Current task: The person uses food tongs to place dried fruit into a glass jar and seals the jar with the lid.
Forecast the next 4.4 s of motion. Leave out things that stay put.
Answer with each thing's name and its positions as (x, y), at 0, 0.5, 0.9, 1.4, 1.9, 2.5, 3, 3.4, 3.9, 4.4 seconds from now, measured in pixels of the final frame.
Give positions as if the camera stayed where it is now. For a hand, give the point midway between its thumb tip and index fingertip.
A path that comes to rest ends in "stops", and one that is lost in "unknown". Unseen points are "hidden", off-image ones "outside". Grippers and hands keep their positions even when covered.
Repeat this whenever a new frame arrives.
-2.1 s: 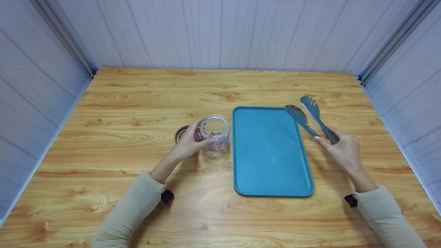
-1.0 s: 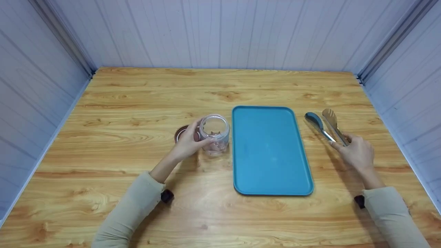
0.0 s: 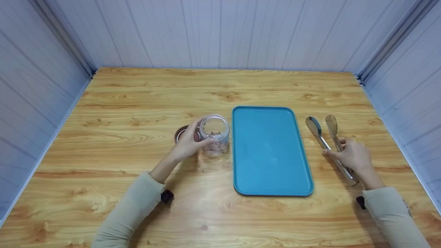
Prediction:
right hand: (329, 146) (330, 147) (332, 145) (334, 131) (319, 127) (294, 131) (276, 135) (265, 135) (260, 134) (248, 127)

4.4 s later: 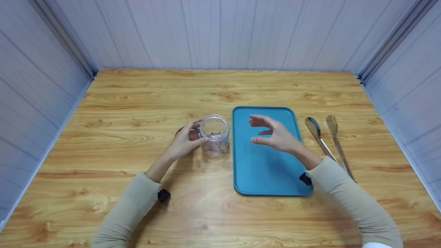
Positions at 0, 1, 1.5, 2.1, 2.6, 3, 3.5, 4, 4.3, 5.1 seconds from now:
left hand: (204, 128) (203, 128) (202, 128) (202, 128) (202, 128) (202, 128) (201, 128) (189, 121) (177, 120) (183, 136)
right hand: (248, 127) (228, 131) (224, 132) (220, 133) (217, 133) stops

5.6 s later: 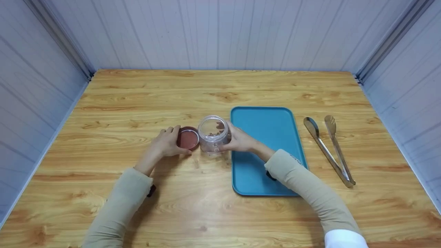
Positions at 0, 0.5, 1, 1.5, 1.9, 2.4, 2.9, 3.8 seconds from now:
clear glass jar: (213, 136) (213, 136) (213, 133) (217, 130) (225, 127) (233, 126) (242, 129) (242, 138)
reddish-brown jar lid: (187, 138) (187, 139) (186, 138) (184, 138) (184, 131) (184, 125) (183, 130) (191, 133)
left hand: (183, 137) (182, 138) (181, 138) (180, 137) (182, 130) (181, 124) (180, 123) (190, 127)
right hand: (214, 133) (214, 133) (216, 131) (219, 127) (227, 124) (235, 124) (242, 127) (241, 136)

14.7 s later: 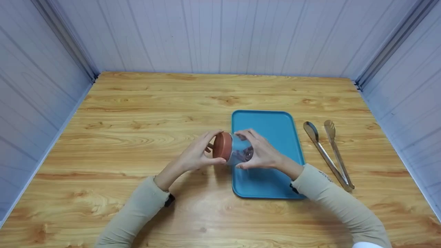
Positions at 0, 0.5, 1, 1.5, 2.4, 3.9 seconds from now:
clear glass jar: (240, 149) (240, 149) (240, 147) (239, 145) (232, 151) (218, 154)
reddish-brown jar lid: (222, 147) (223, 147) (224, 143) (225, 136) (225, 136) (218, 141)
left hand: (223, 144) (223, 145) (220, 141) (219, 138) (217, 135) (211, 140)
right hand: (233, 148) (234, 149) (235, 145) (236, 140) (233, 134) (224, 140)

